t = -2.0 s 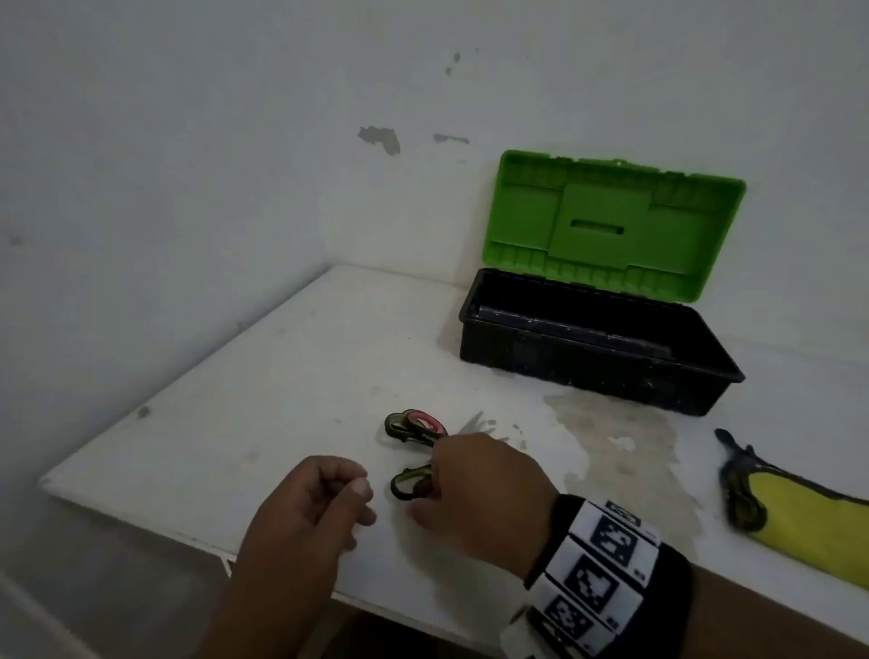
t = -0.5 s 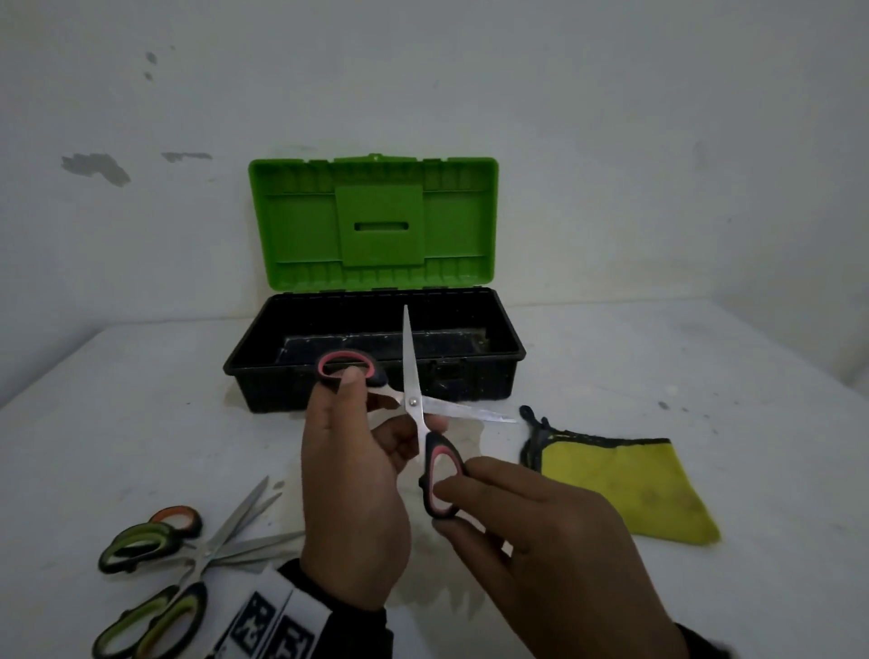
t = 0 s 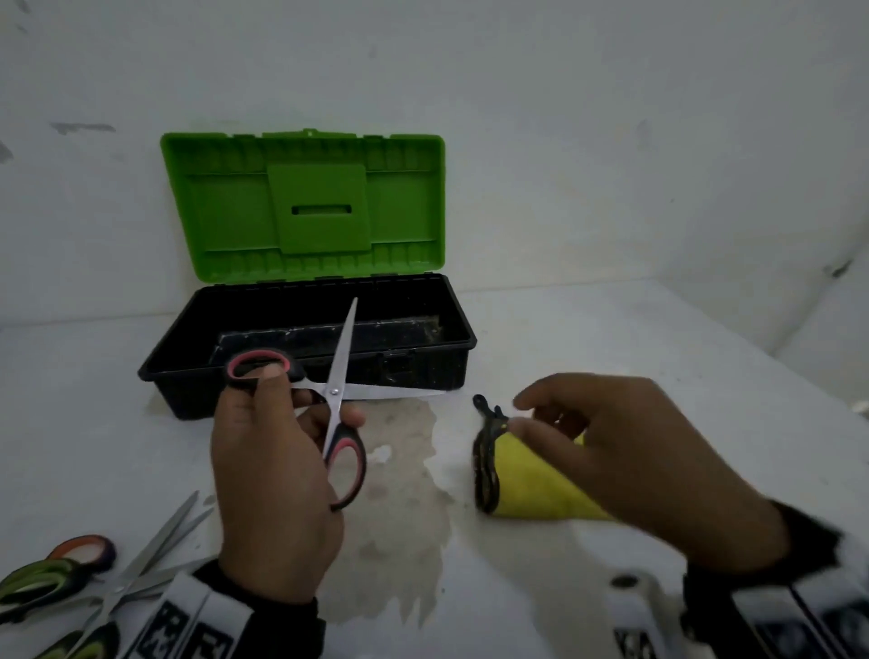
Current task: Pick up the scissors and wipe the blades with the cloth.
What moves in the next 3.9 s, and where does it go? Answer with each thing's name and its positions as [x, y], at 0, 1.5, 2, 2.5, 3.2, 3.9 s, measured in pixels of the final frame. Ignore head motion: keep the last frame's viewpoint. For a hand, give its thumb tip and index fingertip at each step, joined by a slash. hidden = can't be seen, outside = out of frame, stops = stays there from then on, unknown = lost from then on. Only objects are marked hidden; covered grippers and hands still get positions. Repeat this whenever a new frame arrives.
black and pink handled scissors: [334, 393] [320, 293] [330, 290] [335, 296] [318, 259] [306, 268]
yellow cloth with dark trim: [532, 478] [408, 390] [392, 395] [398, 396] [386, 351] [398, 381]
left hand: [270, 361]/[292, 361] [255, 280]/[276, 285] [277, 271]/[285, 272] [277, 268]/[297, 279] [250, 226]/[277, 234] [234, 222]/[261, 233]
right hand: [511, 427]/[508, 409] [391, 302]/[376, 281] [359, 295]/[352, 289] [368, 298]/[365, 303] [351, 245]/[353, 236] [355, 270]/[357, 268]

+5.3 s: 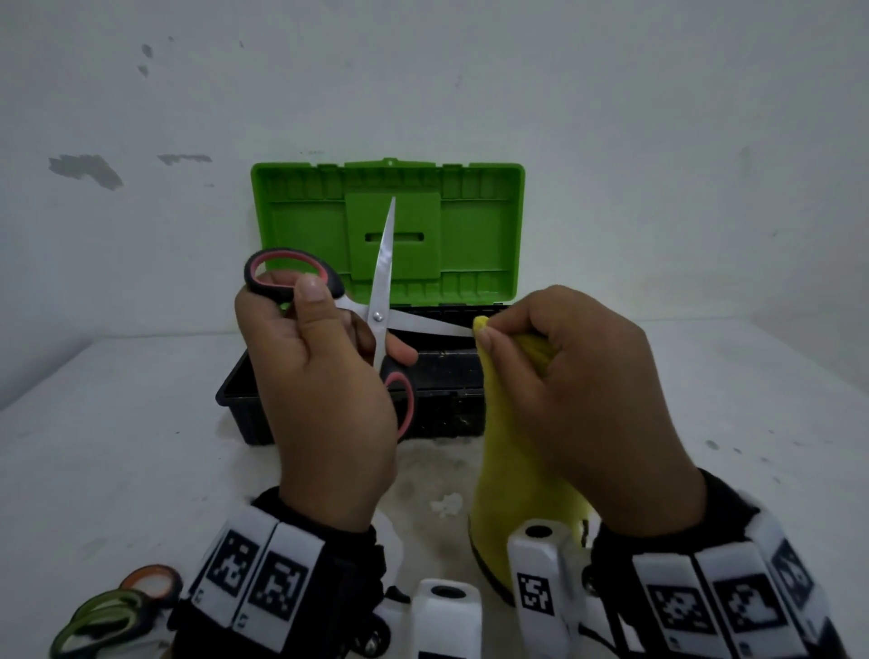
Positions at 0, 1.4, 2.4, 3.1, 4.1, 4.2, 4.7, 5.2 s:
black and pink handled scissors: [377, 317] [410, 357] [385, 332] [414, 377] [414, 377] [417, 378] [423, 389] [427, 389]
yellow cloth with dark trim: [516, 469] [496, 525] [592, 510] [511, 509] [505, 497] [509, 500] [520, 485] [528, 501]
left hand: [299, 272]/[330, 280] [340, 296]/[369, 311] [313, 282]/[343, 295] [369, 302]/[392, 314] [380, 301]/[398, 318] [380, 304]/[402, 319] [384, 316]/[403, 331] [387, 316]/[410, 326]
right hand: [489, 332]/[497, 338] [443, 373]/[434, 368] [545, 385]/[538, 378] [442, 348]/[437, 346] [448, 341]/[440, 340] [453, 338]/[448, 336] [482, 325]/[477, 330] [484, 331]/[478, 336]

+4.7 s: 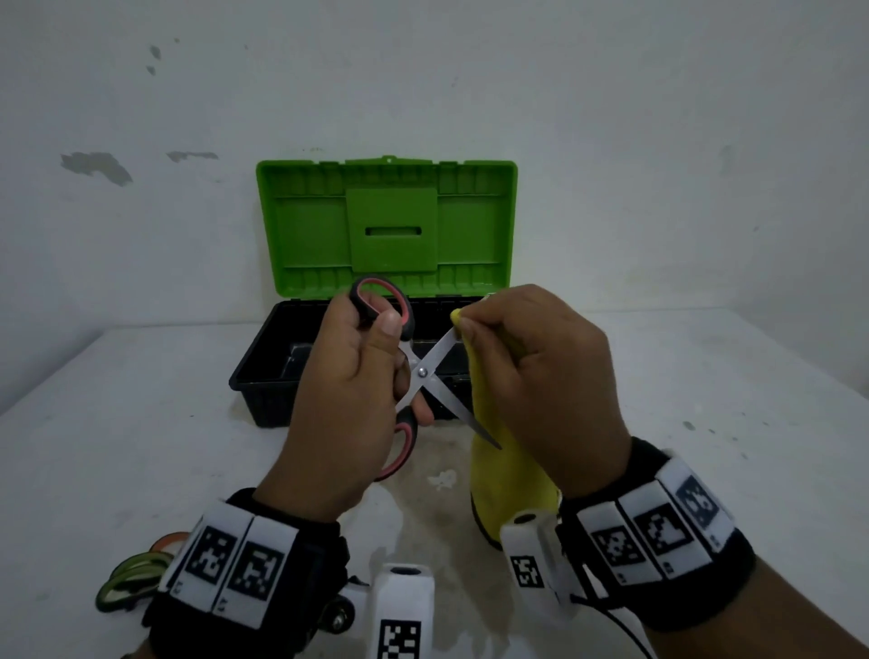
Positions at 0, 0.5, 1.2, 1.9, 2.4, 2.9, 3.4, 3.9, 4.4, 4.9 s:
black and pink handled scissors: [421, 372] [424, 373] [432, 369] [425, 373] [429, 373] [424, 381] [423, 387] [421, 396] [455, 359] [429, 374]
yellow cloth with dark trim: [505, 455] [511, 468] [529, 483] [512, 489] [549, 440] [550, 451] [514, 485] [545, 464] [511, 507] [513, 513]
left hand: [386, 309]/[403, 322] [389, 309]/[409, 318] [398, 298]/[421, 306] [405, 300]/[429, 316] [405, 301]/[429, 320] [400, 312]/[422, 330] [415, 313]/[427, 332] [414, 327]/[427, 341] [454, 379]/[450, 363] [398, 354]/[373, 331]
right hand: [473, 316]/[469, 320] [474, 322]/[469, 326] [467, 335]/[462, 332] [455, 356]/[448, 354] [507, 310]/[497, 308] [497, 332]/[493, 327] [461, 348]/[455, 347] [502, 340]/[495, 340] [469, 319]/[460, 392] [490, 353]/[465, 387]

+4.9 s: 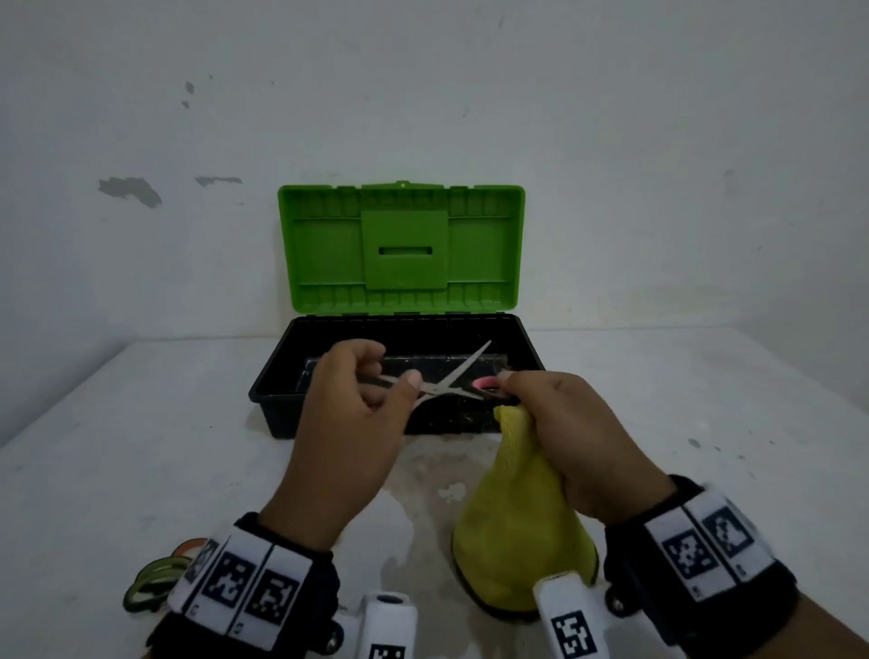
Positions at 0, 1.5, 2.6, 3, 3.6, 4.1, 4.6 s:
black and pink handled scissors: [441, 389] [403, 350] [430, 369] [436, 367] [429, 367] [438, 376] [438, 369]
yellow cloth with dark trim: [521, 523] [509, 518] [505, 485] [507, 486] [564, 431] [515, 472] [513, 482]
left hand: [413, 370]/[390, 347] [324, 329]/[368, 346] [362, 358]/[395, 353] [368, 354]/[401, 352] [368, 342]/[396, 363] [379, 350]/[403, 376] [389, 342]/[407, 371]
right hand: [500, 369]/[475, 402] [493, 383]/[516, 425] [469, 351]/[463, 349] [469, 352]/[462, 350] [549, 314]/[538, 306] [476, 364]/[471, 349] [484, 352]/[472, 337]

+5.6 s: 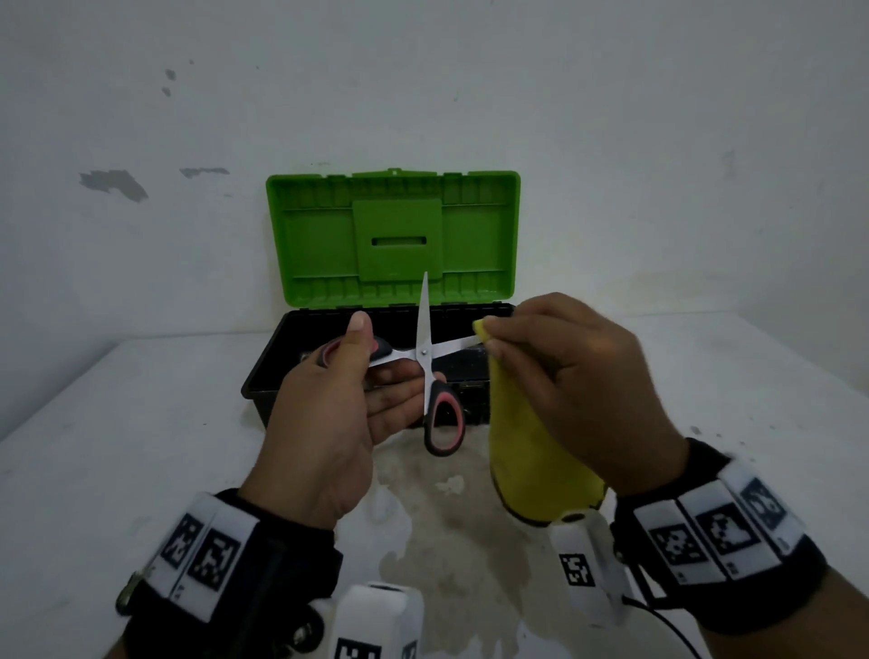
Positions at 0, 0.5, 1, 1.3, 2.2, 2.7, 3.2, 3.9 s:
black and pink handled scissors: [424, 353] [441, 351] [447, 359] [433, 372] [427, 414] [422, 416] [427, 428] [406, 426]
yellow cloth with dark trim: [532, 448] [514, 467] [520, 473] [547, 458] [503, 499] [502, 499] [499, 490] [567, 446]
left hand: [363, 311]/[389, 344] [381, 312]/[411, 343] [384, 320]/[411, 350] [379, 331]/[402, 359] [390, 356]/[399, 386] [380, 357]/[393, 391] [387, 375]/[402, 401] [369, 365]/[375, 395]
right hand: [502, 339]/[493, 323] [468, 356]/[465, 350] [489, 358]/[484, 347] [525, 353]/[521, 351] [447, 391]/[438, 386] [451, 376]/[444, 375] [463, 368]/[456, 364] [538, 332]/[529, 325]

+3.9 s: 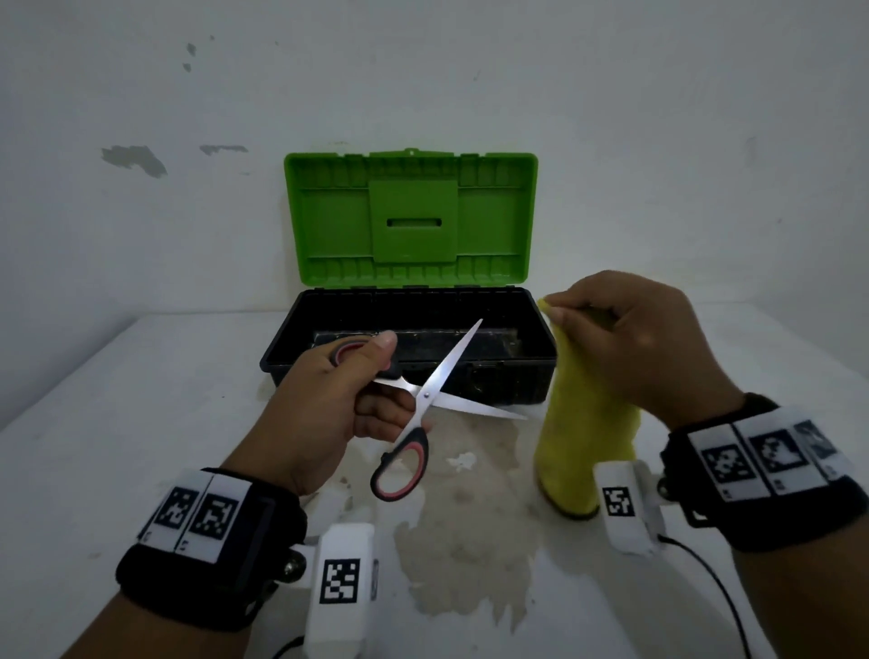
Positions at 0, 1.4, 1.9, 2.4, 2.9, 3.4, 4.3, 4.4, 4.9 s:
black and pink handled scissors: [425, 395] [446, 402] [445, 397] [448, 402] [449, 407] [444, 384] [450, 395] [451, 397] [436, 396]
yellow cloth with dark trim: [581, 421] [545, 462] [544, 450] [523, 466] [548, 444] [484, 377] [480, 453] [482, 468] [535, 478]
left hand: [391, 335]/[395, 366] [415, 339]/[418, 377] [424, 332]/[430, 371] [431, 341]/[436, 377] [420, 345]/[425, 385] [396, 334]/[411, 367] [413, 345]/[424, 372] [412, 343]/[423, 372] [393, 337]/[400, 376]
right hand: [556, 309]/[547, 303] [492, 351]/[482, 338] [470, 361]/[457, 353] [464, 369]/[452, 365] [493, 336]/[478, 332] [515, 310]/[515, 307] [463, 398]/[465, 399] [467, 399]/[464, 410] [526, 405]/[523, 425]

